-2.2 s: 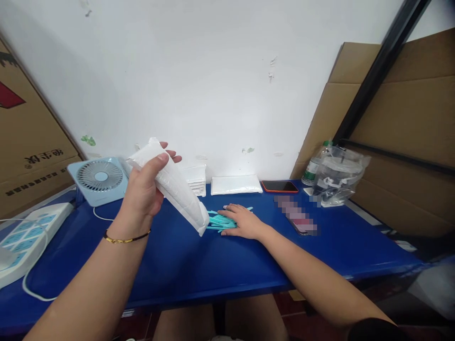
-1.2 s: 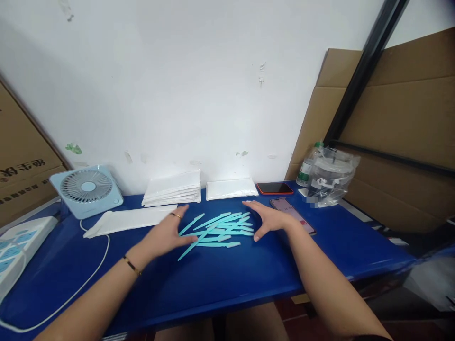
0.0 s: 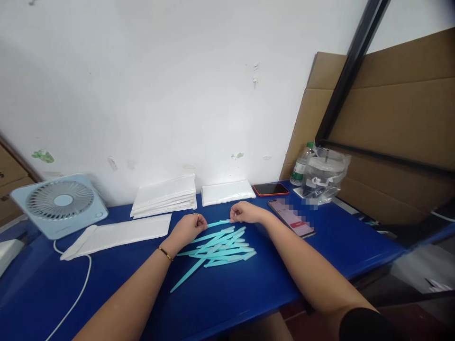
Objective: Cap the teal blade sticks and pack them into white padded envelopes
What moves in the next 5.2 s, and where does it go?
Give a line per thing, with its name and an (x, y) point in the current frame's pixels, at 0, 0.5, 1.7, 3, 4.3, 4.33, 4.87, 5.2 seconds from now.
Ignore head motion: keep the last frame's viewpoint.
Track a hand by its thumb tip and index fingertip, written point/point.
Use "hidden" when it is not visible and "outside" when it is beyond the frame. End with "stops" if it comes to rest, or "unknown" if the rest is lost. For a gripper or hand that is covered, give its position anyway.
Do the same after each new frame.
teal blade stick: hidden (217, 232) (216, 221) hidden hidden hidden hidden hidden
teal blade stick: hidden hidden (224, 238) (211, 226) (213, 225) (213, 225) hidden hidden
teal blade stick: hidden hidden hidden (218, 243) (215, 243) (215, 243) (210, 231) hidden
teal blade stick: hidden hidden hidden (205, 249) (205, 249) (205, 249) (205, 249) (212, 239)
left hand: (208, 226)/(205, 228) (212, 235)/(207, 237) (217, 238)/(212, 239) (211, 230)/(211, 226) (206, 244)/(200, 243) (207, 242)/(202, 241) (204, 239)/(200, 238) (208, 242)/(203, 244)
right hand: (232, 223)/(233, 221) (227, 234)/(229, 229) (242, 238)/(240, 231) (243, 229)/(242, 223) (234, 244)/(235, 240) (233, 243)/(234, 239) (238, 219)/(237, 218) (223, 243)/(225, 238)

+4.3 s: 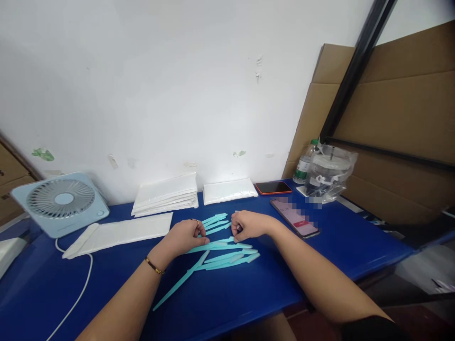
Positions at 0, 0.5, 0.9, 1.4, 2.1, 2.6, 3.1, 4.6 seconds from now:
teal blade stick: (183, 280) (183, 280) (183, 280) (183, 280) (182, 278) (206, 242) hidden hidden
teal blade stick: (217, 242) (212, 230) hidden hidden hidden hidden hidden hidden
teal blade stick: (208, 248) (208, 248) (214, 239) (218, 229) hidden hidden hidden hidden
teal blade stick: (230, 246) (230, 246) (230, 246) (227, 246) (211, 232) hidden hidden hidden
teal blade stick: hidden hidden hidden hidden (219, 262) (219, 262) (219, 262) (213, 229)
left hand: (209, 241)/(204, 240) (206, 238)/(202, 237) (210, 241)/(205, 243) (217, 247)/(213, 243) (201, 261)/(195, 254) (213, 242)/(208, 245) (222, 255)/(220, 254) (212, 236)/(208, 233)
right hand: (236, 243)/(236, 239) (240, 217)/(240, 217) (225, 242)/(227, 237) (241, 228)/(241, 225) (237, 216)/(238, 216) (222, 239)/(222, 239) (239, 217)/(238, 217) (241, 222)/(242, 218)

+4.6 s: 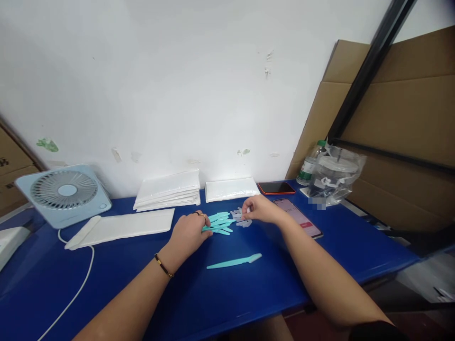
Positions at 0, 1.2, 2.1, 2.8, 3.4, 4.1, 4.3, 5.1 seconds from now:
teal blade stick: (234, 262) (211, 209) (215, 214) (216, 261) stops
teal blade stick: hidden hidden hidden (213, 224) (217, 223) (216, 213) stops
clear plastic cap: (255, 257) (235, 203) (230, 209) (235, 242) (236, 249) stops
left hand: (213, 234)/(210, 231) (205, 213)/(204, 219) (209, 217)/(206, 223) (212, 227)/(213, 224) (212, 229)/(213, 228) (205, 216)/(206, 214) (205, 216)/(206, 215) (205, 216)/(205, 217)
right hand: (243, 221)/(244, 218) (238, 207)/(237, 201) (233, 213)/(231, 206) (238, 247)/(236, 242) (237, 213)/(235, 212) (233, 209)/(234, 211) (234, 210)/(232, 209) (226, 212)/(225, 213)

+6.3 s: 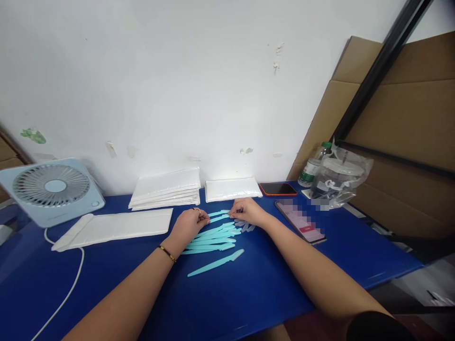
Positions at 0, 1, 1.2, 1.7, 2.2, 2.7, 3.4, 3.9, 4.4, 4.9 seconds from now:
left hand: (209, 220)/(208, 222) (208, 225)/(206, 229) (210, 224)/(209, 226) (211, 223)/(211, 225) (211, 223)/(211, 226) (212, 223)/(211, 223) (212, 230)/(208, 233) (211, 228)/(207, 231) (214, 230)/(210, 229) (208, 226)/(206, 228)
right hand: (229, 217)/(228, 217) (242, 219)/(240, 219) (241, 218)/(239, 217) (241, 218)/(239, 217) (238, 220)/(237, 220) (235, 218)/(233, 218) (238, 226)/(238, 224) (236, 225)/(236, 223) (244, 223)/(240, 221) (240, 224)/(242, 222)

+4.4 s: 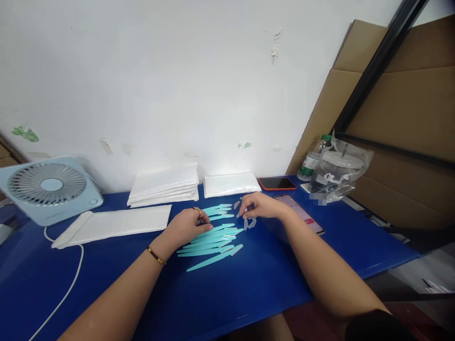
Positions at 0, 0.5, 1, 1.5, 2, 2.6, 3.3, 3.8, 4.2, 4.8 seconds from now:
teal blade stick: hidden hidden hidden (218, 232) (218, 224) (218, 218) hidden hidden hidden hidden
teal blade stick: hidden hidden hidden hidden hidden hidden (219, 234) (219, 225) (219, 222) (220, 221)
left hand: (212, 226)/(209, 225) (207, 221)/(204, 224) (209, 220)/(206, 223) (216, 236)/(208, 234) (212, 229)/(208, 233) (208, 223)/(206, 227) (214, 237)/(209, 238) (210, 228)/(207, 231) (213, 225)/(211, 227) (220, 241)/(212, 243)
right hand: (242, 218)/(239, 216) (238, 219)/(240, 217) (232, 219)/(234, 217) (243, 210)/(242, 208) (245, 221)/(244, 219) (236, 217)/(235, 217) (254, 226)/(251, 223) (237, 224)/(237, 221) (231, 224)/(230, 220) (258, 217)/(256, 213)

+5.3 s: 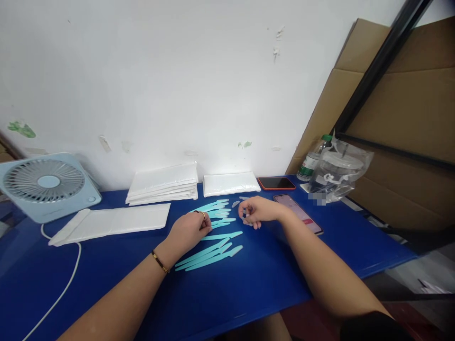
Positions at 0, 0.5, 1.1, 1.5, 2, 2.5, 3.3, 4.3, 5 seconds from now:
teal blade stick: hidden hidden (204, 252) (204, 252) (204, 252) (204, 252) (204, 252) (216, 234) (219, 231)
clear plastic cap: (243, 217) (237, 221) (232, 221) hidden hidden hidden hidden hidden hidden
clear plastic cap: hidden hidden hidden (244, 211) (243, 210) (247, 220) (233, 225) hidden hidden
left hand: (211, 228)/(208, 230) (211, 228)/(209, 230) (211, 228)/(209, 230) (212, 227)/(212, 222) (210, 231)/(208, 237) (210, 231)/(208, 237) (209, 230)/(206, 236) (208, 238)/(209, 239) (213, 234)/(215, 235)
right hand: (246, 224)/(242, 218) (243, 227)/(244, 223) (237, 223)/(237, 223) (242, 208)/(238, 210) (245, 216)/(239, 211) (248, 223)/(246, 220) (235, 230)/(237, 227) (236, 232)/(234, 230) (229, 232)/(228, 231)

